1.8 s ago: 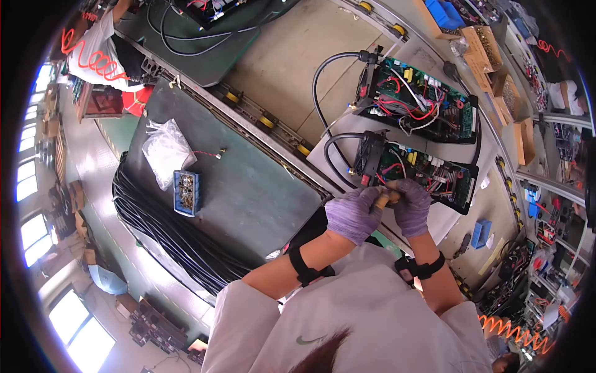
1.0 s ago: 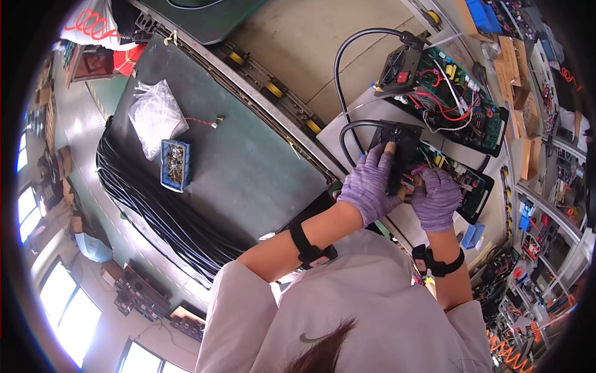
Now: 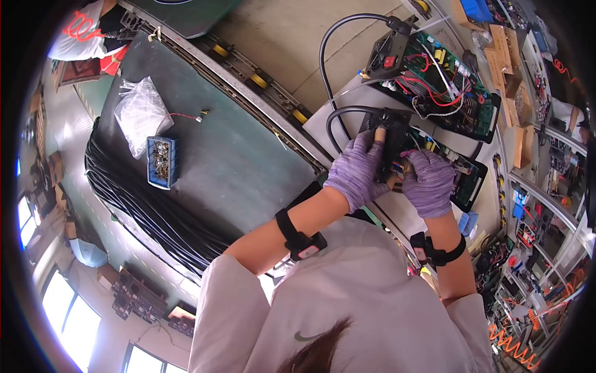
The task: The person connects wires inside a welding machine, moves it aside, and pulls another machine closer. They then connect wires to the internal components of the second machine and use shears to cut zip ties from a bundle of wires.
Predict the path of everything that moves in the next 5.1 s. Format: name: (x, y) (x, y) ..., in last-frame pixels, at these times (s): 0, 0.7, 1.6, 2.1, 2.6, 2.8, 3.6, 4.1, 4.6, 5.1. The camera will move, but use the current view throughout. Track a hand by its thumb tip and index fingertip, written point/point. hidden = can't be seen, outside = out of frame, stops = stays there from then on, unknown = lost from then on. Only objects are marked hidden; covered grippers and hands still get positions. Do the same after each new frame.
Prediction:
open black welding machine with circuit board and wires: (425, 160) (426, 160) (432, 165) (435, 170) (438, 170) (446, 175) (438, 174) (435, 169) (431, 165) (431, 164)
left hand: (390, 180)/(378, 126) (390, 177)/(379, 129) (386, 177)/(379, 133) (373, 201)/(370, 189) (408, 182)/(422, 165) (408, 183)/(425, 161) (403, 217)/(413, 212) (382, 194)/(393, 172) (368, 194)/(385, 170) (347, 198)/(342, 181)
right hand: (410, 168)/(411, 155) (399, 169)/(403, 150) (397, 166)/(402, 148) (417, 212)/(423, 202) (396, 176)/(397, 175) (404, 185)/(398, 183) (411, 192)/(406, 187) (414, 188)/(409, 178) (393, 188)/(391, 172) (403, 182)/(397, 174)

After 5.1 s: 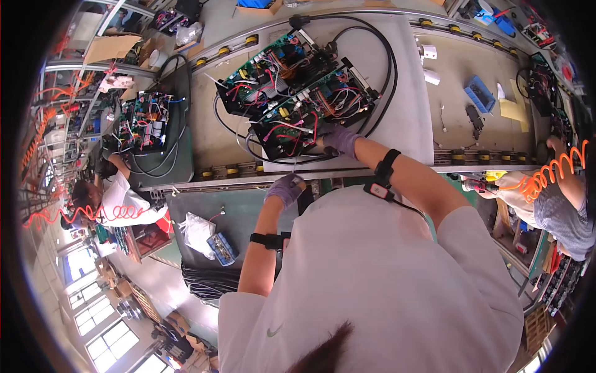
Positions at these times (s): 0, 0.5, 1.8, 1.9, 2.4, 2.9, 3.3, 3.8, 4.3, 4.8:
open black welding machine with circuit board and wires: (313, 112) (312, 113) (311, 105) (307, 104) (303, 107) (298, 113) stops
left hand: (303, 186)/(297, 179) (283, 159)/(263, 150) (262, 130)/(255, 133) (263, 131)/(256, 133) (274, 146)/(263, 145) (261, 141)/(248, 133) (264, 139)/(261, 135) (265, 145)/(263, 139) (267, 147)/(264, 141) (268, 142)/(265, 130)
right hand: (315, 141)/(316, 140) (313, 134)/(316, 140) (346, 156)/(342, 150) (347, 152)/(344, 145) (329, 141)/(333, 129) (297, 128)/(299, 116) (286, 100)/(286, 95) (278, 110)/(288, 101) (308, 134)/(309, 125) (301, 143)/(314, 136)

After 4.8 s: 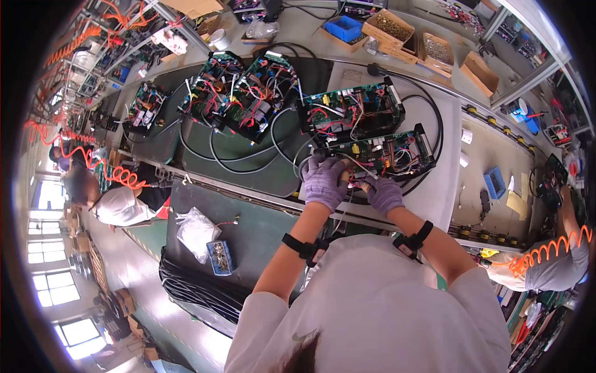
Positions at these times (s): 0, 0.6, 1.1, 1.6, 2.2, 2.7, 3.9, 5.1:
open black welding machine with circuit board and wires: (374, 157) (380, 160) (375, 161) (369, 162) (360, 163) (351, 164) (353, 160) (361, 162)
left hand: (343, 175)/(345, 163) (349, 166)/(344, 161) (347, 173)/(347, 169) (346, 180)/(342, 166) (347, 195)/(346, 182) (348, 193)/(348, 178) (341, 159)/(349, 148) (346, 165)/(347, 157)
right hand: (361, 185)/(371, 184) (360, 183)/(360, 179) (357, 183)/(357, 170) (365, 168)/(358, 162) (363, 171)/(358, 161) (361, 173)/(358, 161) (366, 177)/(364, 169) (359, 167)/(354, 153)

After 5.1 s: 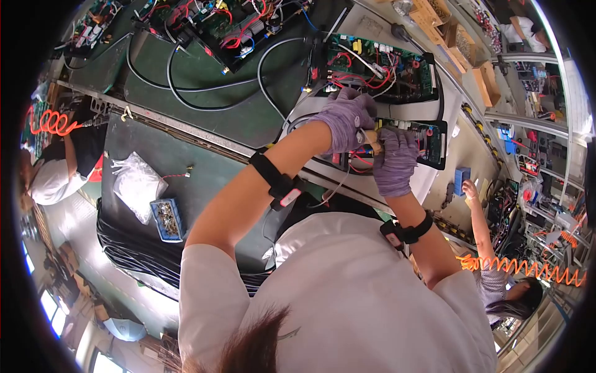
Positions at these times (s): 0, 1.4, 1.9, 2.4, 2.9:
open black welding machine with circuit board and wires: (386, 144) (366, 141) (362, 140) (367, 137) (372, 140)
left hand: (368, 141)/(369, 130) (359, 120)/(356, 111) stops
right hand: (381, 147)/(383, 131) (380, 145)/(373, 136) stops

